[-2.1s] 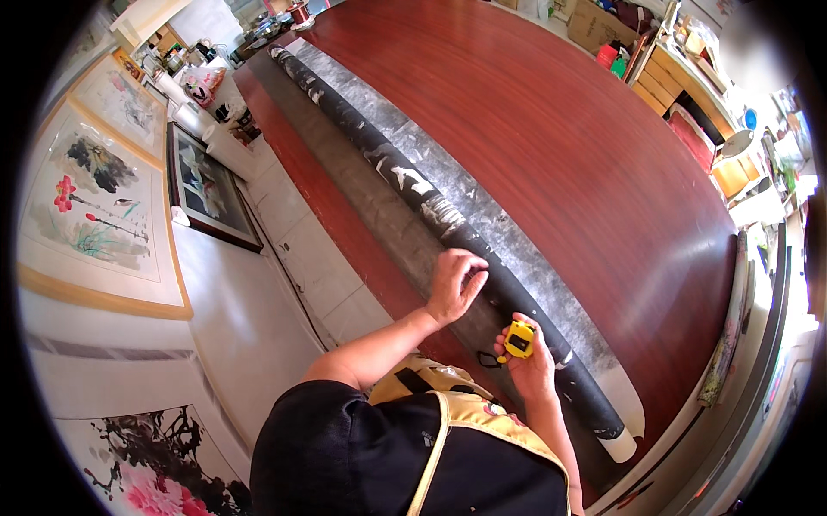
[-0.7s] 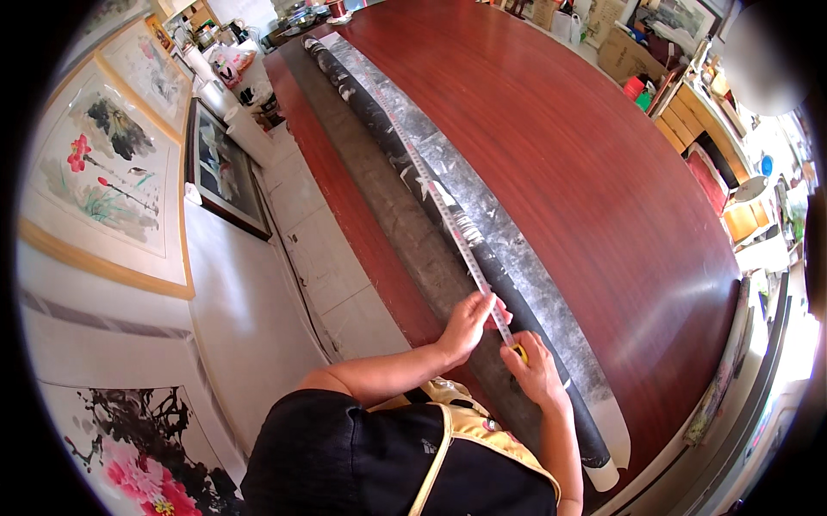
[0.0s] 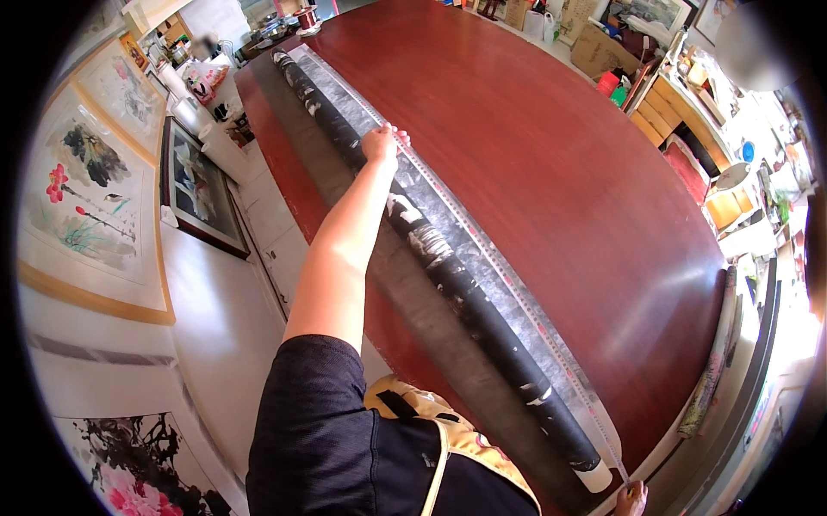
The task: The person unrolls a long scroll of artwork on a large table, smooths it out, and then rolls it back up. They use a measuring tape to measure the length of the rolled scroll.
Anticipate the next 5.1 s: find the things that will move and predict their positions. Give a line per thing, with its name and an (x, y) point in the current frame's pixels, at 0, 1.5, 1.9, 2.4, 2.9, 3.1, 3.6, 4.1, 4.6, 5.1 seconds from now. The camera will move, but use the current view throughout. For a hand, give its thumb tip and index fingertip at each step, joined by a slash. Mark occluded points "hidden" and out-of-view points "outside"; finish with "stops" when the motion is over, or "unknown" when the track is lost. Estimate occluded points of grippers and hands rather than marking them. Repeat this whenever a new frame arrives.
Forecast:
yellow tape measure: (491, 255) (482, 259) (481, 257) (479, 249) (451, 209) (452, 211) (490, 265) (505, 292) (547, 363) (548, 373)
left hand: (386, 122)/(394, 128) (456, 226)/(450, 229) (459, 231)/(454, 230) (468, 228)/(463, 225) (475, 234)/(469, 229) (475, 235)/(468, 227) (472, 238)/(466, 236) (447, 220)/(434, 211) (419, 193)/(408, 192) (413, 183)/(403, 183)
right hand: (623, 487)/(632, 483) (559, 369)/(562, 366) (559, 369)/(563, 366) (565, 370)/(569, 370) (567, 374)/(570, 375) (568, 374)/(571, 375) (565, 376)/(573, 378) (562, 378)/(568, 378) (617, 468)/(619, 474) (616, 466)/(619, 473)

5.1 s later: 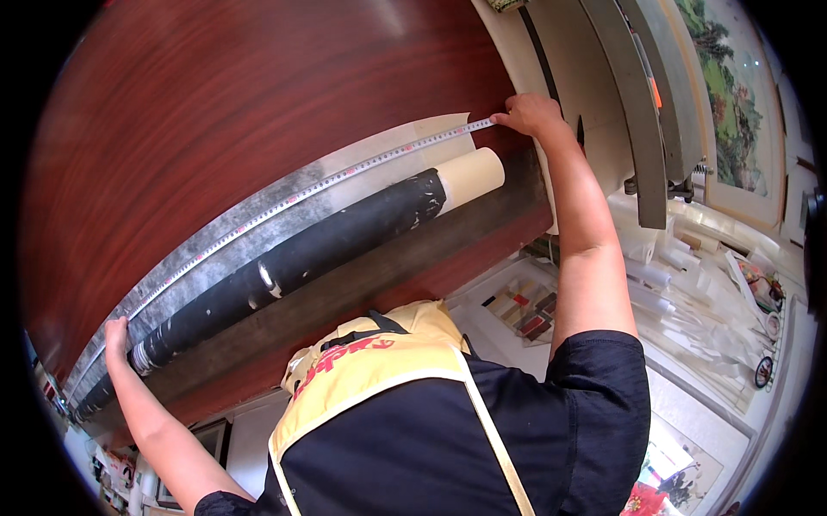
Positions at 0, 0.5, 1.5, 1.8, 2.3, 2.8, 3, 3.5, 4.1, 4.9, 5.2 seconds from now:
yellow tape measure: (291, 203) (291, 201) (179, 272) (178, 271) (184, 269) (185, 266) (186, 270) (273, 207) (290, 198) (184, 273) (177, 276)
left hand: (122, 318)/(124, 328) (126, 313)/(126, 325) (153, 292)/(140, 307) (152, 289)/(139, 306) (154, 290)/(138, 306) (153, 289)/(138, 306) (153, 294)/(140, 308) (142, 303)/(132, 319) (141, 305)/(132, 319) (151, 299)/(137, 318) (153, 297)/(136, 315)
right hand: (493, 120)/(511, 114) (495, 121)/(511, 114) (508, 110)/(523, 105) (508, 109)/(525, 104) (511, 111)/(526, 105) (512, 108)/(527, 105) (508, 111)/(523, 104) (494, 111)/(512, 104) (492, 113)/(508, 106) (506, 104)/(522, 97) (503, 98)/(518, 98)

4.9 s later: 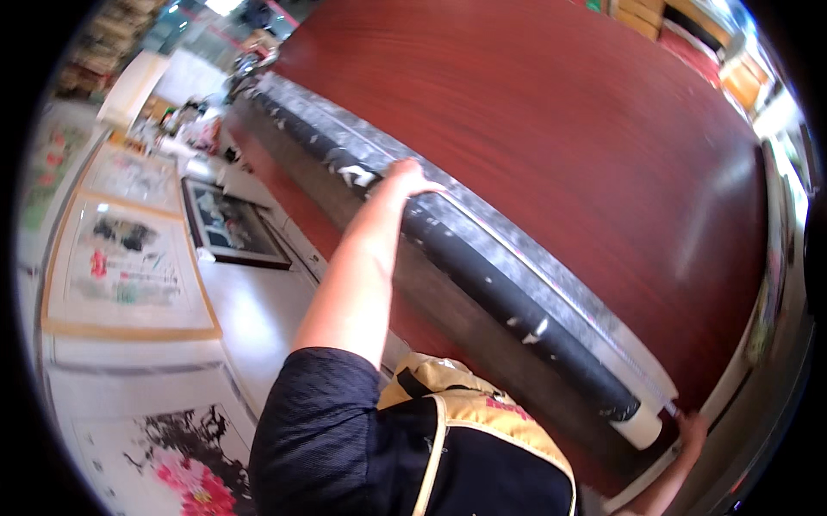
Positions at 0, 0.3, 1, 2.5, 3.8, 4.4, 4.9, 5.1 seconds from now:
yellow tape measure: (481, 226) (474, 218) (476, 216) (476, 218) (538, 274) (571, 304) stops
left hand: (444, 193)/(412, 173) (444, 194)/(412, 171) (446, 194)/(417, 172) (445, 193)/(417, 176) (428, 187)/(398, 175) (421, 178)/(396, 162) stops

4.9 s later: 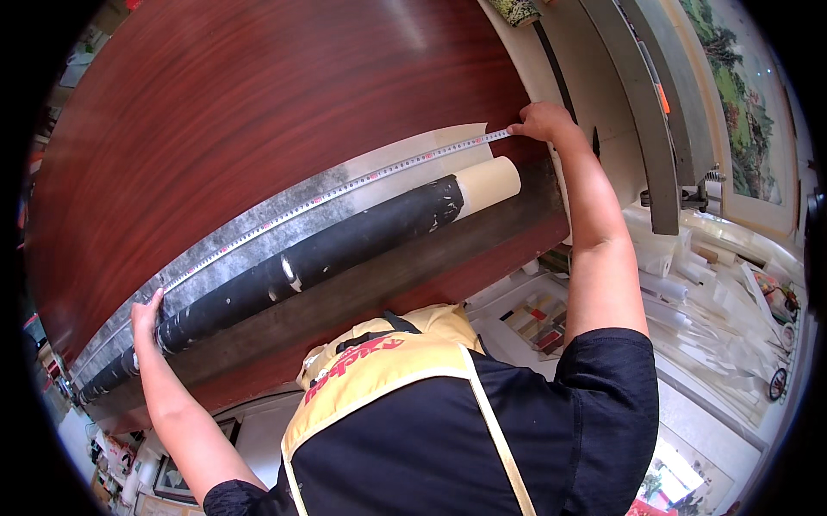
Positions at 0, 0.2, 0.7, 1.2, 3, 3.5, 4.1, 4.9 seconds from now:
yellow tape measure: (310, 205) (309, 205) (305, 207) (303, 208) (302, 208) (217, 256) (183, 266) (134, 312)
left hand: (159, 291)/(142, 306) (159, 292)/(143, 306) (160, 291)/(146, 307) (160, 291)/(144, 308) (160, 291)/(143, 308) (170, 282)/(151, 297) (156, 282)/(155, 297) (157, 296)/(158, 286)
right hand: (511, 132)/(525, 124) (511, 131)/(525, 124) (512, 132)/(526, 124) (512, 131)/(526, 124) (512, 132)/(527, 125) (519, 130)/(535, 120) (519, 118)/(534, 110) (167, 291)/(155, 279)

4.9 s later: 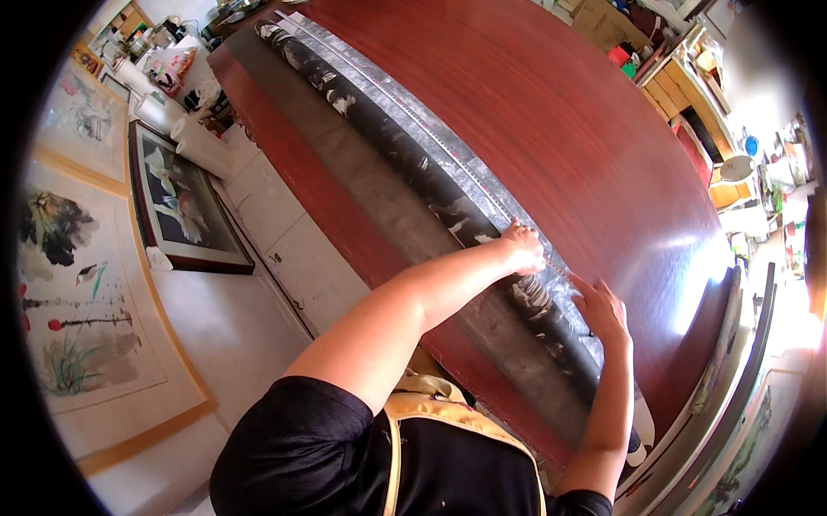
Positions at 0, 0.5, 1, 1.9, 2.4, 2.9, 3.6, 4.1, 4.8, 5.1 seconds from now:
yellow tape measure: (498, 209) (475, 174) (393, 96) (370, 76) (348, 53) (350, 59) (335, 50) (322, 38) stops
left hand: (541, 264)/(532, 252) (532, 240)/(530, 237) (348, 55)/(341, 50) (338, 44)/(333, 51) (344, 42)/(347, 43) (340, 44)/(342, 50) (333, 49)/(336, 55) (289, 14)/(295, 12) (278, 25)/(294, 19) (279, 26)/(294, 20)
right hand: (577, 303)/(576, 280) (552, 275)/(549, 263) (554, 285)/(559, 279) (519, 226)/(522, 208) (367, 72)/(369, 63) (362, 79)/(368, 72) stops

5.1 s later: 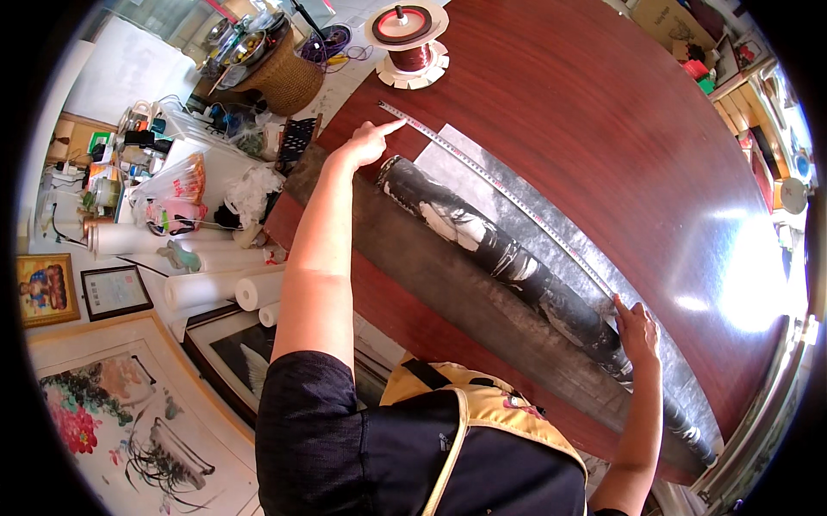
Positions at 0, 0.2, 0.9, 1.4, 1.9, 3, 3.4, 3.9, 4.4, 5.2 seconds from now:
yellow tape measure: (535, 219) (535, 219) (536, 219) (538, 222) (543, 233) stops
left hand: (377, 140)/(403, 123) (376, 139)/(401, 123) (377, 139)/(402, 121) (385, 132)/(403, 122) (402, 140)/(420, 136) (512, 222)/(487, 180) (517, 225)/(492, 182) (518, 224)/(493, 187) (518, 223)/(493, 201) (517, 222)/(492, 198)
right hand: (620, 321)/(619, 298) (620, 321)/(619, 299) (620, 321)/(619, 298) (622, 320)/(619, 299) (633, 333)/(630, 313) stops

